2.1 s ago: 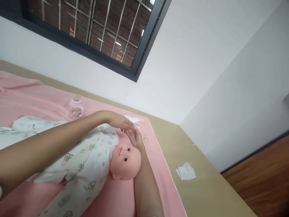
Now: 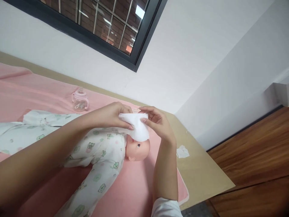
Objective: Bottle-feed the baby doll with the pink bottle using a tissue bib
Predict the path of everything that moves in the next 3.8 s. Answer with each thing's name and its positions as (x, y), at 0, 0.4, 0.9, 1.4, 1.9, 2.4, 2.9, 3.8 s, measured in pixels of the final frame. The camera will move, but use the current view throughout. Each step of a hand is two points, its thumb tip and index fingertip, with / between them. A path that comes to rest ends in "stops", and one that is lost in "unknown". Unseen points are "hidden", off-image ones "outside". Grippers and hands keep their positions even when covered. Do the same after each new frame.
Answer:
white tissue: (137, 125) (136, 123) (134, 134) (131, 140) (128, 141) (126, 142) (126, 135) (129, 136)
left hand: (134, 130)/(126, 126) (138, 121)/(137, 117) (134, 131)/(126, 128) (131, 139)/(124, 134) (127, 137)/(123, 135) (127, 135)/(124, 133) (127, 133)/(127, 133) (129, 132)/(126, 131)
right hand: (141, 119)/(139, 109) (136, 118)/(136, 101) (142, 114)/(143, 108) (138, 125)/(139, 122) (141, 126)/(141, 123) (142, 127)/(141, 125) stops

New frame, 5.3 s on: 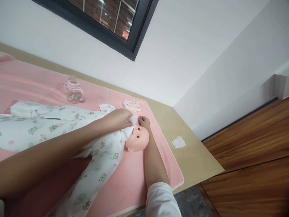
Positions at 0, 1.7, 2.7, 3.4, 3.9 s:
white tissue: (129, 127) (128, 127) (130, 125) (130, 134) (130, 131)
left hand: (129, 124)/(125, 124) (123, 126)/(123, 125) (127, 122)/(126, 123) (130, 129)/(128, 131) (129, 126)/(127, 126)

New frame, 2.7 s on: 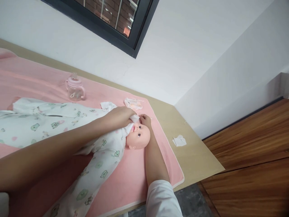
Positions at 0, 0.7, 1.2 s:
white tissue: (131, 123) (132, 132) (132, 129)
left hand: (128, 120)/(127, 121) (131, 127)/(129, 129) (130, 124)/(128, 124)

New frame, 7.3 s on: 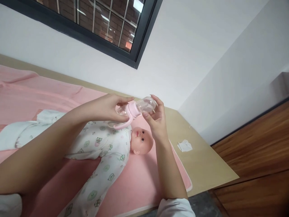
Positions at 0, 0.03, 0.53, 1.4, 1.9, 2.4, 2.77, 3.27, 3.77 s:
pink baby bottle with handles: (129, 112) (129, 112) (132, 112) (147, 111) (160, 121) stops
clear bottle cap: (149, 104) (148, 105) (146, 103) (160, 102) (164, 116) stops
left hand: (127, 116)/(137, 103) (127, 117)/(137, 101) (134, 115)/(140, 96) (135, 121)/(138, 105) unknown
right hand: (143, 112)/(151, 93) (141, 112)/(150, 93) (138, 123)/(154, 91) (141, 114)/(166, 92) (157, 122)/(166, 113) stops

